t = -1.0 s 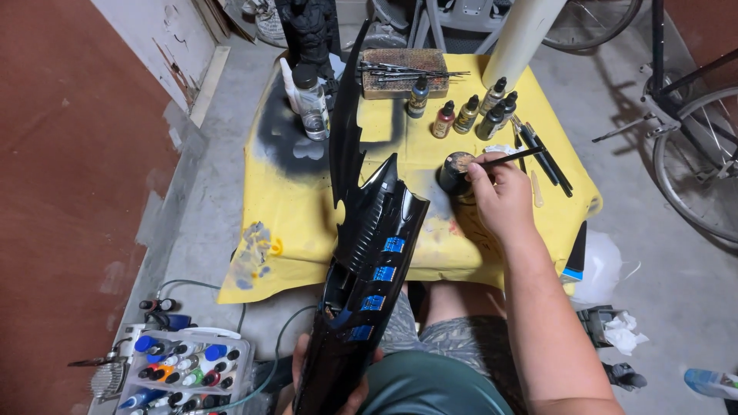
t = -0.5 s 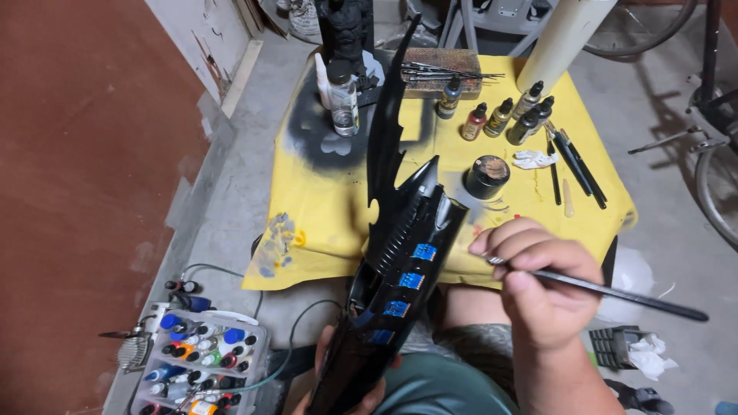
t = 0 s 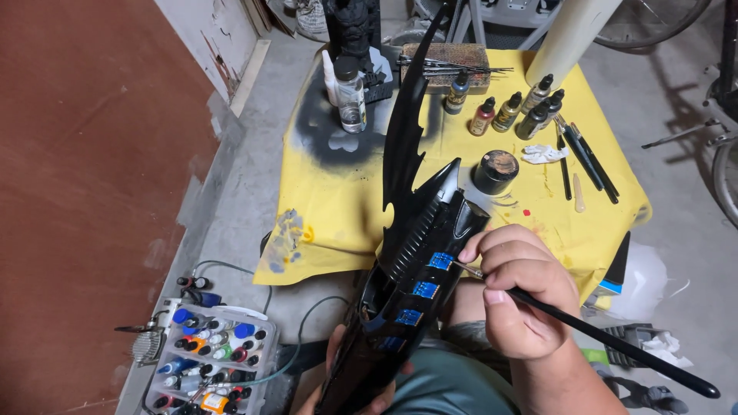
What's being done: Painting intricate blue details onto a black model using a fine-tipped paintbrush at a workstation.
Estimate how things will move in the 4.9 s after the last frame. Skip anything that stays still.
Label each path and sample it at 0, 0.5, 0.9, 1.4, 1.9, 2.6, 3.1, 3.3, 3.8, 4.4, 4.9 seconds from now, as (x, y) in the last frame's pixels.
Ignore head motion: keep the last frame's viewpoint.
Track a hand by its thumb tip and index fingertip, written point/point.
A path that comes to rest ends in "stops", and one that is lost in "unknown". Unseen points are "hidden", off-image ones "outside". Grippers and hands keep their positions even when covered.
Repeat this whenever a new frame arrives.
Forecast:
fine-tipped black paintbrush: (580, 326) (578, 330) (577, 323) (571, 321) (565, 319) (567, 319) (572, 315) (568, 316) (562, 316) stops
left hand: (337, 329)/(412, 370) (341, 329)/(416, 370) (341, 329)/(417, 368) (341, 327)/(416, 368) (340, 327)/(416, 366) (340, 328)/(415, 366) (340, 328)/(416, 367) (341, 328)/(416, 363) (341, 326)/(413, 349) (341, 326)/(414, 352) (341, 325)/(412, 346)
right hand: (492, 287)/(489, 284) (489, 284)/(490, 283) (488, 282)/(489, 280) (483, 279)/(486, 278) (479, 280)/(481, 277) (483, 279)/(485, 280) (487, 277)/(488, 276) (484, 277)/(486, 273) stops

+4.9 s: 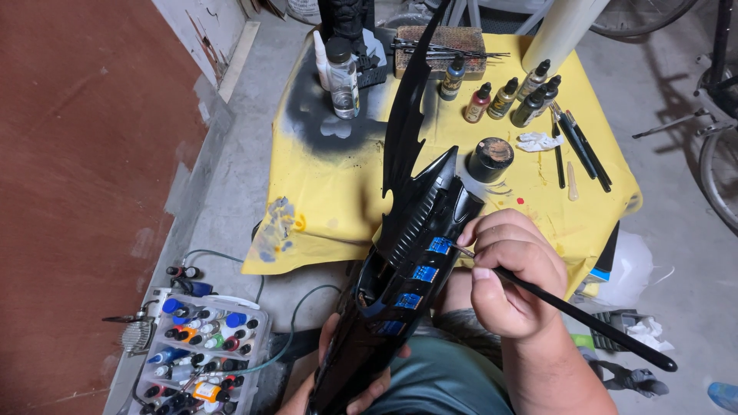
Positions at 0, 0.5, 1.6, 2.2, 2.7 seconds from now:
black Batmobile model with fin and blue details: (413, 242) (412, 240) (202, 212) (237, 208) (262, 213)
fine-tipped black paintbrush: (560, 304) (582, 288) (513, 234) (521, 240) (529, 244)
left hand: (334, 315)/(406, 334) (332, 316)/(409, 348) (198, 308)/(275, 288) (212, 319)/(300, 289) (223, 330)/(295, 280)
right hand: (479, 264)/(480, 264) (495, 266)/(496, 261) (527, 243)/(524, 235) (529, 249)/(530, 239) (531, 250)/(535, 242)

